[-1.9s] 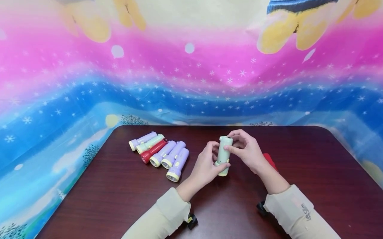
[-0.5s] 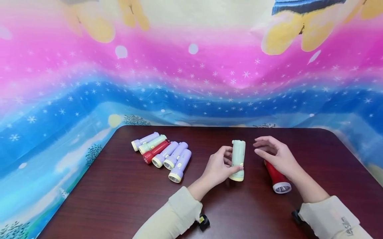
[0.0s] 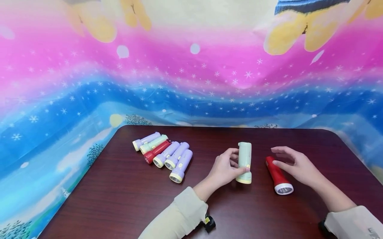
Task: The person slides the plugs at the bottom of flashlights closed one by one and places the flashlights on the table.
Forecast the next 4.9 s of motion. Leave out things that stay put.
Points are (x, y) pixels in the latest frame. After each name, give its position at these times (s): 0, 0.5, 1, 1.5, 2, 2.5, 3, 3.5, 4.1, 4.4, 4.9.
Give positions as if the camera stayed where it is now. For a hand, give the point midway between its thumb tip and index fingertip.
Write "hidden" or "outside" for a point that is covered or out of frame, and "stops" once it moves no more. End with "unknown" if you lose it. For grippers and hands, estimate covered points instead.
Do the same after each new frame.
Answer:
mint green flashlight: (244, 163) (250, 166) (259, 172) (262, 175) stops
left hand: (248, 161) (253, 164) (260, 167) (263, 170) (265, 171) (264, 171) (262, 169) (262, 170) (256, 165) (243, 159) (222, 153)
right hand: (274, 157) (274, 163) (274, 165) (274, 166) (274, 167) (273, 167) (273, 167) (274, 167) (273, 164) (266, 167) (263, 169)

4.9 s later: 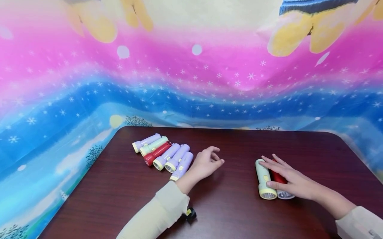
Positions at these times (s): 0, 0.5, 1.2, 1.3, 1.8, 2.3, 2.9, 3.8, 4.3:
lavender flashlight: (182, 167) (182, 167) (183, 168) (184, 169) (188, 170) (190, 172) (192, 169) (198, 167) (200, 164)
left hand: (224, 156) (196, 151) (187, 159) (188, 160) (193, 163) (197, 166) (198, 162) (203, 162) (205, 159)

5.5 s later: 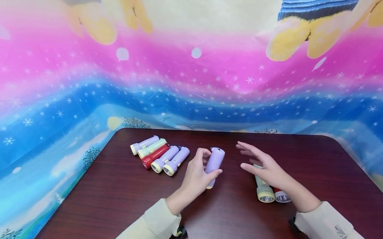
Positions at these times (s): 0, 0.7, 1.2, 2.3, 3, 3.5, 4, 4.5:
lavender flashlight: (213, 167) (222, 170) (221, 171) (224, 171) stops
left hand: (218, 162) (227, 165) (223, 167) (227, 169) (227, 171) stops
right hand: (243, 154) (229, 155) (229, 156) (230, 155) (228, 158) stops

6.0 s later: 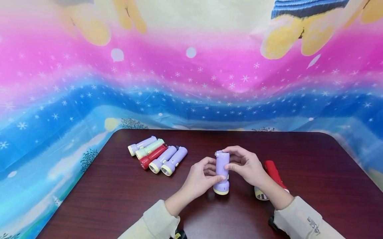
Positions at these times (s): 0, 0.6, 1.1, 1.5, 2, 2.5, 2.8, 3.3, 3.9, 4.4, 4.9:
lavender flashlight: (222, 173) (222, 172) (221, 171) (222, 169) (224, 166) (225, 166) (226, 165) (230, 167) (237, 172) (241, 175) (241, 175)
left hand: (224, 172) (224, 171) (223, 170) (225, 170) (228, 167) (228, 165) (229, 164) (233, 166) (239, 170) (242, 172) (243, 173)
right hand: (226, 160) (227, 160) (226, 159) (227, 157) (229, 154) (239, 148) (250, 148) (260, 153) (257, 163) (255, 165) (251, 167)

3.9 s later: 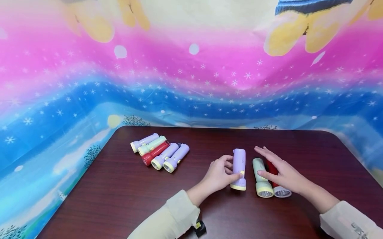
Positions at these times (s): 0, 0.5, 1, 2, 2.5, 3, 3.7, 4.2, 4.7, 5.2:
lavender flashlight: (239, 169) (242, 172) (243, 173) (244, 175) (245, 175) (247, 176) stops
left hand: (240, 168) (244, 170) (245, 171) (245, 171) (246, 173) (247, 173) (244, 171) (232, 165) (211, 155) (188, 145)
right hand: (259, 160) (256, 163) (253, 165) (252, 168) (251, 170) unknown

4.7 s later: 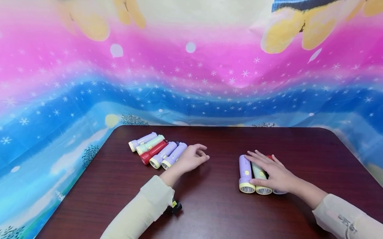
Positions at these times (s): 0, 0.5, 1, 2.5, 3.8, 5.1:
lavender flashlight: (174, 156) (174, 156) (174, 156) (182, 160) (180, 156) (193, 154)
left hand: (210, 153) (186, 144) (180, 146) (187, 157) (184, 152) (197, 148)

